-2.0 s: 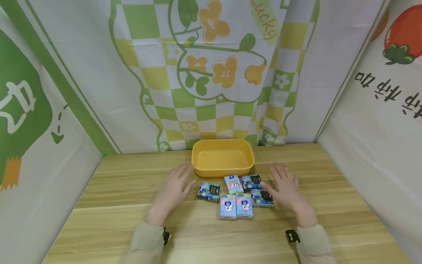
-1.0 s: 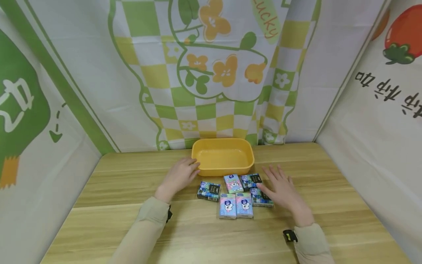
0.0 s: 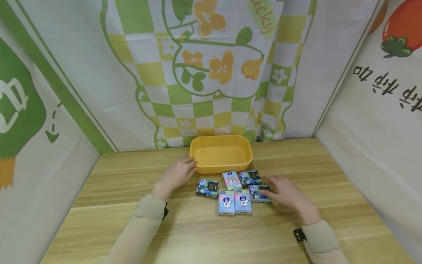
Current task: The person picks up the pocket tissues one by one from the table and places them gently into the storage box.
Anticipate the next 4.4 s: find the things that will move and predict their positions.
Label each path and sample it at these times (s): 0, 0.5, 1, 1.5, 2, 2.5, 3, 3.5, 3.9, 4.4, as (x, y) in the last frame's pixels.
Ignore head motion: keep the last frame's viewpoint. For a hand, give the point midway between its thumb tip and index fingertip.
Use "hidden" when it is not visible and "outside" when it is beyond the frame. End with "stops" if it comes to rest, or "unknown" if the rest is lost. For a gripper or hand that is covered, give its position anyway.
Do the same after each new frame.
dark blue floral tissue pack: (260, 194) (260, 194) (261, 194) (260, 193) (261, 193) (261, 193) (263, 191) (266, 189) (267, 184) (261, 176)
right hand: (255, 182) (254, 187) (255, 190) (254, 190) (255, 192) (255, 191) (256, 186) (260, 185) (261, 180) (255, 173)

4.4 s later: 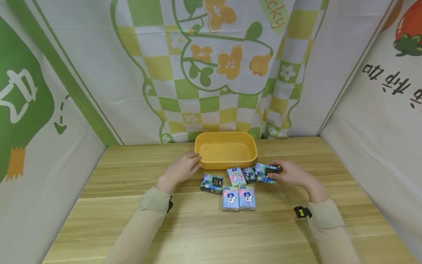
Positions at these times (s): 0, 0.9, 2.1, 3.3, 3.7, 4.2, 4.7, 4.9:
dark blue floral tissue pack: (266, 173) (252, 159) (232, 146) (221, 142) (217, 143) (215, 144) stops
right hand: (261, 170) (246, 157) (228, 143) (218, 138) (214, 142) (211, 143) stops

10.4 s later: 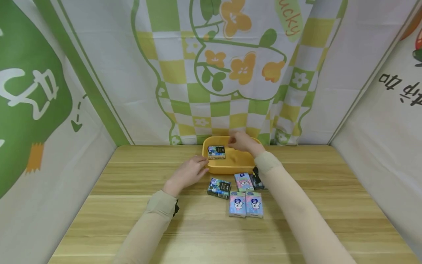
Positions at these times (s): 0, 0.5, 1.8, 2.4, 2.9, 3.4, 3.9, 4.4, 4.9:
right hand: (222, 145) (225, 145) (244, 161) (261, 167) (261, 171) (258, 175) stops

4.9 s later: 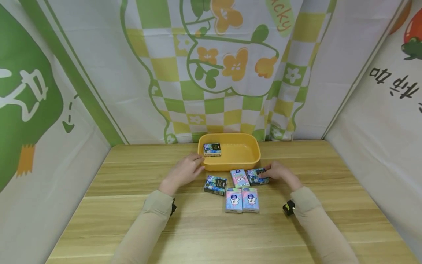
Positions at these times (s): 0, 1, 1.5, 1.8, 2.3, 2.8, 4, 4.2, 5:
dark blue floral tissue pack: (258, 177) (258, 177) (259, 177) (259, 176) (259, 176) (260, 175) (258, 167) (257, 166) (251, 157)
right hand: (254, 174) (256, 176) (256, 176) (256, 174) (257, 173) (258, 171) (257, 163) (256, 162) (249, 154)

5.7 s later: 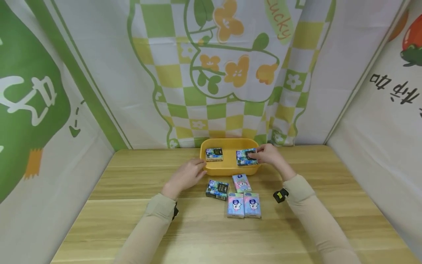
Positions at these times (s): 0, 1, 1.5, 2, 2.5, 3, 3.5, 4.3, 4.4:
dark blue floral tissue pack: (247, 157) (242, 152) (240, 151) (238, 151) (235, 151) stops
right hand: (246, 155) (242, 151) (238, 150) (236, 151) (232, 151) stops

